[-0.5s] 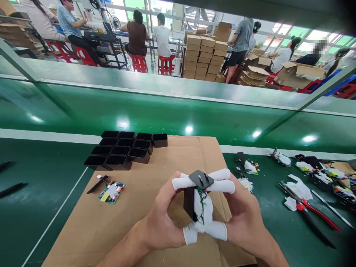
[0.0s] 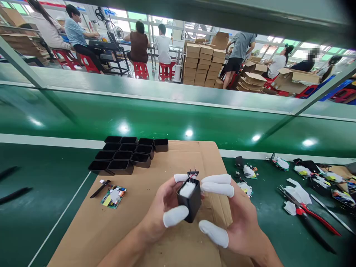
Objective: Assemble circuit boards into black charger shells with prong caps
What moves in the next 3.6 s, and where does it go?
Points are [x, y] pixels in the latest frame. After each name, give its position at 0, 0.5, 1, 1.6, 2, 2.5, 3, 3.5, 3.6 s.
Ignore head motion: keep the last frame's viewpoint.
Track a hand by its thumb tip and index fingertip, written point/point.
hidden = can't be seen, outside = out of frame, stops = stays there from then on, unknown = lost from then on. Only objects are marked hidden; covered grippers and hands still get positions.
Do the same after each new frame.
black charger shell: [189, 201] [198, 194] [198, 196] [203, 200] [199, 200] [229, 215] [221, 207] [223, 207] [223, 204]
left hand: [190, 214]/[194, 182] [186, 189]/[185, 176] [198, 206]/[189, 181] [199, 199]/[191, 186] [198, 202]/[190, 184] [210, 216]/[197, 207] [206, 201]/[197, 201] [211, 204]/[206, 195] [213, 202]/[206, 192]
right hand: [199, 221]/[204, 190] [199, 205]/[202, 176] [203, 188]/[200, 174] [205, 185]/[200, 175] [204, 189]/[198, 181] [219, 184]/[208, 196] [211, 186]/[205, 197] [211, 189]/[206, 186] [213, 190]/[209, 179]

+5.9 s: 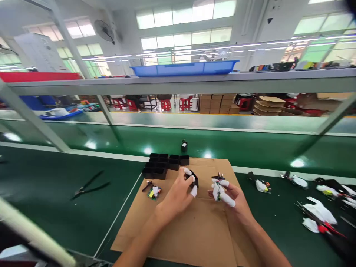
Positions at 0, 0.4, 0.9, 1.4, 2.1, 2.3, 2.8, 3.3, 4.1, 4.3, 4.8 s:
black charger shell: [192, 180] [206, 199] [205, 195] [196, 198] [206, 206] [206, 207] [204, 208] [204, 209] [208, 209] [207, 204] [207, 197]
circuit board with prong cap: [219, 191] [223, 191] [226, 194] [218, 196] [218, 199] [216, 199] [211, 200] [211, 201] [207, 199] [206, 198] hidden
left hand: [192, 188]/[195, 187] [203, 209]/[207, 189] [202, 203]/[204, 184] [204, 194]/[197, 190] [213, 214]/[207, 193] [214, 215]/[208, 194] [213, 216]/[209, 196] [211, 215]/[209, 198] [213, 217]/[211, 196] [214, 218]/[209, 189] [200, 189]/[204, 181]
right hand: [220, 196]/[216, 183] [224, 200]/[223, 181] [228, 202]/[225, 181] [222, 205]/[219, 183] [219, 215]/[219, 190] [218, 213]/[216, 188] [211, 215]/[212, 190] [211, 219]/[214, 192] [205, 212]/[205, 187] [210, 209]/[209, 184] [211, 207]/[211, 182]

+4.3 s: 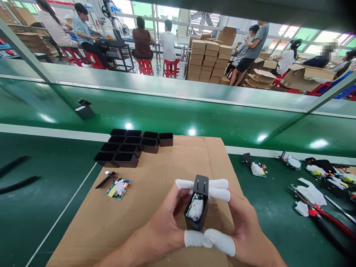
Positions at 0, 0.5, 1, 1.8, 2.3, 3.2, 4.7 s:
black charger shell: [196, 214] [198, 203] [200, 193] [195, 202] [194, 202] [195, 207] [193, 210]
circuit board with prong cap: [195, 208] hidden hidden [198, 188] [197, 196] [211, 192] [223, 182]
left hand: [210, 249]/[201, 190] [188, 205]/[194, 180] [195, 207]/[191, 183] [185, 208]/[200, 193] [200, 209]/[196, 183] [200, 215]/[202, 180] [188, 209]/[200, 197]
right hand: [202, 230]/[203, 190] [204, 220]/[208, 186] [211, 195]/[204, 178] [206, 198]/[207, 182] [200, 203]/[201, 188] [215, 188]/[213, 175] [230, 173]/[217, 173]

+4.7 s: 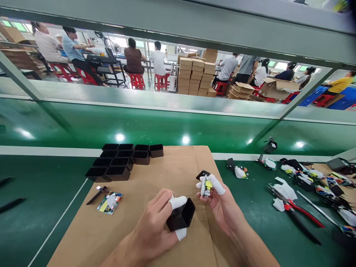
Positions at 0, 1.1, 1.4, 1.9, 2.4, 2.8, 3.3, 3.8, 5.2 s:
black charger shell: [181, 215] [180, 208] [180, 207] [180, 207] [180, 208] [179, 216] [181, 221] [181, 220] [184, 216]
circuit board with prong cap: [206, 187] [199, 190] [199, 191] [199, 189] [198, 189] [194, 188] [193, 188] [192, 187] [198, 185]
left hand: [177, 215]/[187, 202] [182, 211]/[181, 198] [182, 212]/[181, 200] [183, 212]/[180, 203] [184, 212]/[180, 204] [188, 223]/[184, 200] [194, 248]/[187, 208] [195, 245]/[184, 213] [186, 220]/[189, 195]
right hand: [210, 178]/[202, 180] [194, 197]/[200, 184] [199, 200]/[204, 190] [201, 197]/[200, 187] [197, 196]/[196, 182] [197, 194]/[193, 185] [195, 196]/[194, 187] [199, 194]/[198, 189] [194, 191]/[198, 180]

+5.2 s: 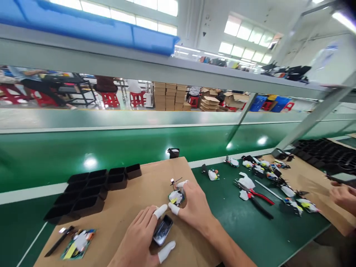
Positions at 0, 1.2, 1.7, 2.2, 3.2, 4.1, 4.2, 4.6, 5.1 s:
black charger shell: [162, 231] [165, 233] [162, 242] [162, 242] [161, 235] [159, 231] stops
circuit board with prong cap: [176, 197] [179, 192] [164, 217] [160, 214] [178, 201] [175, 195] [175, 195] [178, 194] [178, 194]
left hand: [167, 236]/[167, 209] [168, 234]/[166, 209] [163, 221]/[160, 201] [166, 232]/[159, 208] [171, 253]/[168, 226] [158, 238]/[168, 208] [156, 236]/[169, 207] [151, 238]/[166, 209] [147, 242]/[165, 207]
right hand: [174, 205]/[176, 192] [175, 199]/[178, 182] [165, 224]/[165, 210] [165, 225]/[164, 217] [187, 200]/[172, 200] [174, 200]/[172, 192] [173, 203]/[174, 193] [179, 185]/[186, 178] [205, 179]/[212, 169]

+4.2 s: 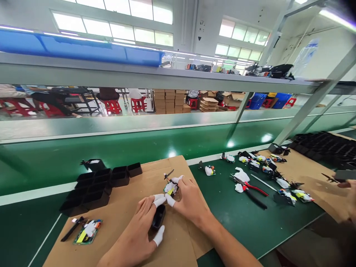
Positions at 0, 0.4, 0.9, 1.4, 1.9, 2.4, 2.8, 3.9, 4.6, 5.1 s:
circuit board with prong cap: [171, 188] [175, 187] [175, 188] [175, 188] [175, 188] [175, 188] [175, 188] [173, 189] [176, 197] [166, 208]
circuit board with prong cap: [210, 171] [210, 171] [206, 170] [199, 163] [204, 160] [200, 173] stops
left hand: [155, 224]/[166, 197] [152, 227]/[164, 200] [148, 230]/[163, 199] [150, 231]/[165, 201] [148, 233]/[164, 201] [155, 230]/[169, 201] [155, 231]/[169, 202] [164, 228]/[167, 206] [161, 232]/[163, 207] [160, 222]/[160, 202]
right hand: [170, 194]/[170, 186] [176, 179]/[183, 174] [201, 174]/[208, 165] [197, 167]/[200, 161] [204, 159]/[197, 161] [199, 174]/[202, 173] [171, 195]/[177, 184] [170, 199]/[171, 181] [169, 205]/[176, 189] [164, 214]/[164, 198]

